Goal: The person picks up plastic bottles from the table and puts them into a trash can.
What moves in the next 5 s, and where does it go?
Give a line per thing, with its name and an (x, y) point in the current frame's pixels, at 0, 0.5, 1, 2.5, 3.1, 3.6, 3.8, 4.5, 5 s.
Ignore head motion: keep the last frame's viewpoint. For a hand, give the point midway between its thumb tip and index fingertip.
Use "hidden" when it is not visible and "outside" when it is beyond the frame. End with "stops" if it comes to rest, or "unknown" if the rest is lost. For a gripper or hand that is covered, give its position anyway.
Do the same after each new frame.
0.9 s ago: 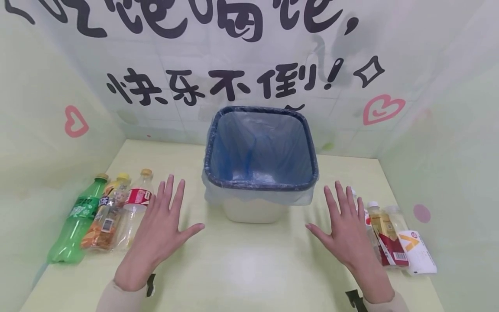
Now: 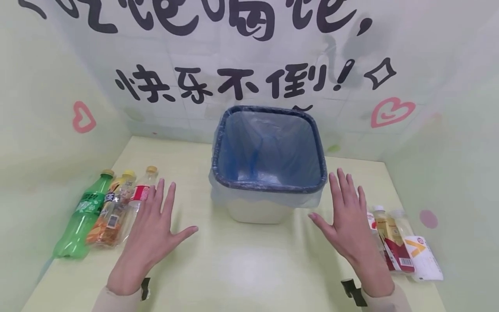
clear bottle with red label: (140, 204) (140, 204) (140, 204) (140, 204) (146, 199) (149, 198) (152, 196) (151, 165) (159, 149)
left hand: (179, 206) (174, 208) (162, 210) (147, 204) (143, 198) (145, 198) (147, 193) (148, 165) (158, 150)
right hand: (315, 194) (314, 191) (314, 184) (307, 172) (299, 168) (301, 169) stops

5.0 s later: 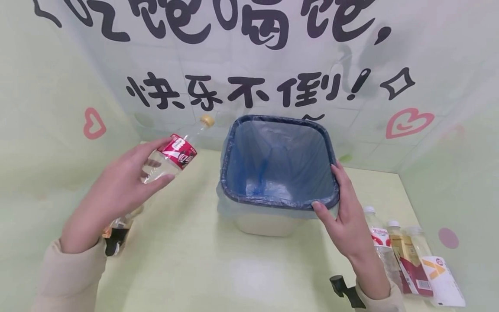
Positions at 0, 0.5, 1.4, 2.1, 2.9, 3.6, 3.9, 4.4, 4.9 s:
clear bottle with red label: (168, 161) (182, 153) (209, 146) (224, 141) (246, 141) (262, 140) (270, 138) (276, 137) (279, 141)
left hand: (166, 159) (181, 151) (209, 142) (223, 138) (243, 137) (259, 135) (267, 135) (271, 134) (274, 139)

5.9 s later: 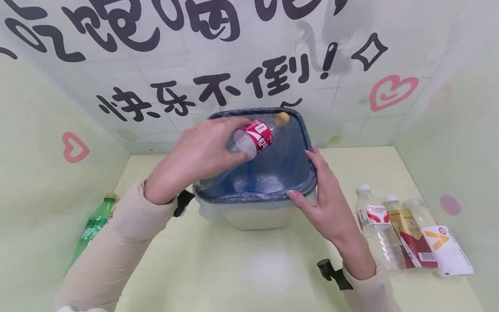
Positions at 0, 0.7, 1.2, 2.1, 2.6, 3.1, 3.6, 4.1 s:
clear bottle with red label: (246, 142) (254, 143) (255, 146) (261, 184) stops
left hand: (244, 140) (251, 142) (252, 145) (268, 145) (269, 147) (254, 146) (223, 135) (187, 137)

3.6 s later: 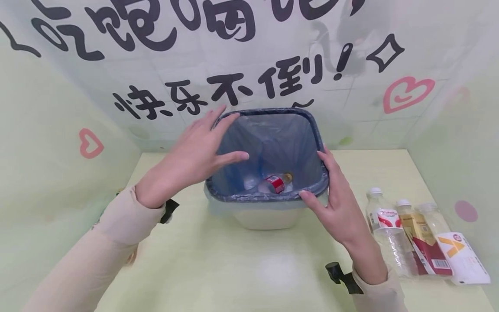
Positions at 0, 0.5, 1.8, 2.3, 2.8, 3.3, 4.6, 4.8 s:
left hand: (237, 134) (201, 135) (156, 163) (150, 171) (147, 179) (143, 184) (144, 199) (144, 199)

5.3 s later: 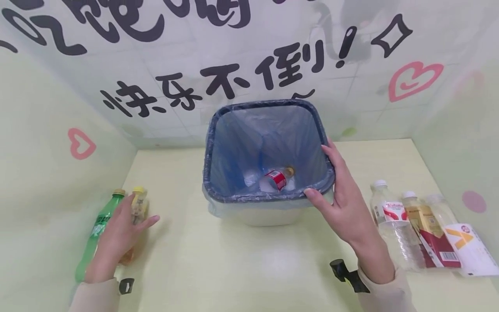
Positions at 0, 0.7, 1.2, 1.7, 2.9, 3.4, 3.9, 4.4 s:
yellow-capped bottle with orange and yellow label: (134, 225) (134, 225) (138, 218) (141, 218) (144, 218) (144, 218) (139, 212) (146, 210)
left hand: (139, 203) (132, 207) (135, 206) (136, 204) (136, 205) (135, 204) (130, 196) (132, 188)

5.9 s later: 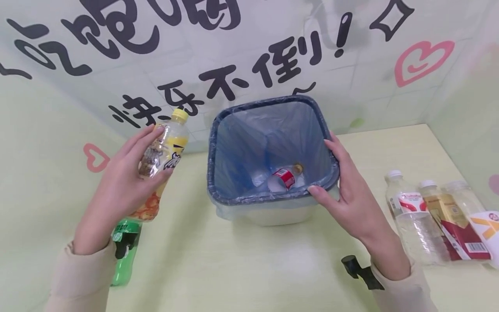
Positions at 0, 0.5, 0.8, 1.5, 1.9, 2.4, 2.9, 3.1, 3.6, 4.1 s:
yellow-capped bottle with orange and yellow label: (159, 165) (162, 155) (175, 146) (195, 134) (205, 131) (225, 129) (244, 130) (247, 134) (256, 138) (260, 144)
left hand: (162, 152) (166, 143) (177, 134) (200, 121) (209, 119) (232, 117) (254, 120) (259, 122) (266, 127) (275, 128)

